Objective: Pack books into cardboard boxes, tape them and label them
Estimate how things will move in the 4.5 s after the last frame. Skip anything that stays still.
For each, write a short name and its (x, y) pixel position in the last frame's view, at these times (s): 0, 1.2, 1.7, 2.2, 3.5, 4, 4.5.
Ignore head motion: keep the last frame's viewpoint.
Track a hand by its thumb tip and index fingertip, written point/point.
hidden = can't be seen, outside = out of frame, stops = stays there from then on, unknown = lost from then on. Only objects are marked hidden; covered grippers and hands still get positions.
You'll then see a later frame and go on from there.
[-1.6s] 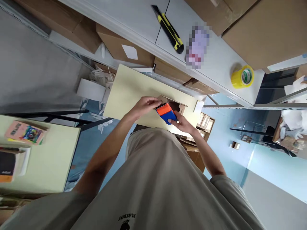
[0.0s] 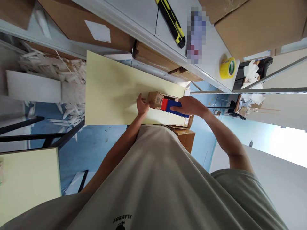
blue and orange tape dispenser: (173, 107) (179, 105) (175, 105) (178, 106) hidden (184, 100) hidden
small cardboard box: hidden (164, 103) (165, 103) (167, 104) (165, 102) (156, 102) (156, 102)
right hand: (168, 109)/(181, 110) (176, 107)/(184, 107) (172, 107)/(174, 103) (176, 110)/(176, 106) unknown

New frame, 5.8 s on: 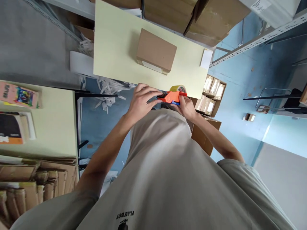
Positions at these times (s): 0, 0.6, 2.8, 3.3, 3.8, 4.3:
blue and orange tape dispenser: (174, 96) (179, 94) (173, 86) (192, 83) (179, 73) (171, 86)
small cardboard box: (156, 51) (156, 51) (163, 51) (164, 50) (166, 57) (168, 64)
left hand: (163, 100)/(163, 95) (170, 89)/(169, 90) (164, 66)/(158, 66) (164, 66)/(156, 66) unknown
right hand: (168, 105)/(172, 97) (183, 98)/(183, 91) (175, 89)/(176, 86) (191, 84)/(193, 82) (179, 75)/(181, 71) (171, 86)/(165, 88)

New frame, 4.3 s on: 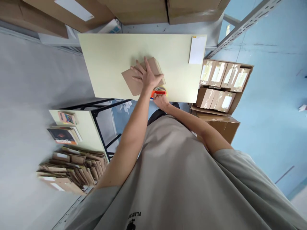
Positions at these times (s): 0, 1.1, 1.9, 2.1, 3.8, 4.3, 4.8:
blue and orange tape dispenser: (159, 93) (166, 90) (168, 64) (162, 64) outside stops
small cardboard box: (141, 77) (138, 76) (137, 75) (136, 75) (139, 72) (138, 72) (141, 73)
left hand: (163, 71)/(155, 65) (161, 87)/(161, 78) (160, 90)/(163, 81) (163, 88)/(160, 75) unknown
right hand: (154, 98)/(153, 97) (165, 97)/(165, 93) (166, 70)/(169, 70) (160, 67)/(167, 67) (161, 76)/(157, 77) (163, 65)/(159, 78) (150, 70)/(158, 78)

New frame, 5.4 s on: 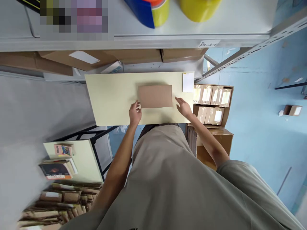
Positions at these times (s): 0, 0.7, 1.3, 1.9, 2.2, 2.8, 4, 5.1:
white adhesive label: (188, 82) (188, 82) (188, 82) (188, 82) (188, 81) (189, 70) (191, 69) (186, 89)
left hand: (142, 107)/(140, 100) (151, 101)/(150, 94) (181, 93)/(183, 86) (182, 98)/(184, 91) (182, 95)/(184, 89) (190, 86)/(187, 77) (194, 92)/(187, 77) (173, 103)/(172, 102)
right hand: (178, 104)/(174, 96) (179, 82)/(183, 73) (185, 79)/(185, 71) (186, 88)/(184, 89) (182, 86)/(186, 84) (186, 60)/(187, 62) (186, 58)/(192, 62) (196, 77)/(198, 86)

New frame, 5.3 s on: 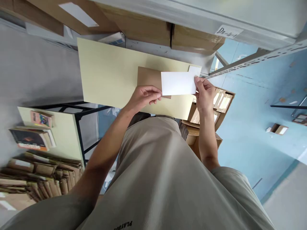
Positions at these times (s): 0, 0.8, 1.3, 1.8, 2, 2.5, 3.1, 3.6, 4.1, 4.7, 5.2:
white adhesive label: (178, 83) (92, 71) (57, 64) (38, 79) (38, 75) (58, 79) (96, 79) (125, 90) (142, 91) (157, 87) (157, 85)
left hand: (162, 95)/(160, 94) (78, 87)/(95, 93) (53, 83)/(63, 85) (40, 84)/(53, 87) (47, 85)/(56, 86) (40, 57)/(31, 58) (83, 75)/(81, 67) (127, 94)/(122, 91) (129, 85)/(132, 90) (147, 82)/(145, 86) (147, 81)/(145, 84)
right hand: (196, 73)/(193, 82) (84, 90)/(92, 77) (44, 79)/(65, 68) (30, 84)/(54, 86) (34, 81)/(55, 86) (57, 81)/(76, 88) (96, 84)/(109, 91) (120, 86)/(130, 92) (153, 91)/(156, 95) (165, 85)/(168, 91) (166, 83)/(168, 89)

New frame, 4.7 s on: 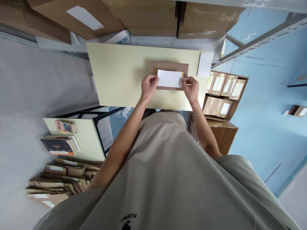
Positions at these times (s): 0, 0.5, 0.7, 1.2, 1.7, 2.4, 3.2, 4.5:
left hand: (160, 75)/(157, 80) (159, 75)/(157, 78) (158, 76)/(157, 78) (157, 77)/(158, 78) (157, 77)/(158, 79) (157, 78)/(158, 80) (159, 84)/(157, 78) unknown
right hand: (179, 75)/(182, 81) (179, 74)/(180, 80) (180, 75)/(180, 79) (181, 77)/(182, 81) (181, 72)/(182, 75) (165, 83)/(167, 81) (160, 70)/(165, 74) (187, 101)/(190, 97)

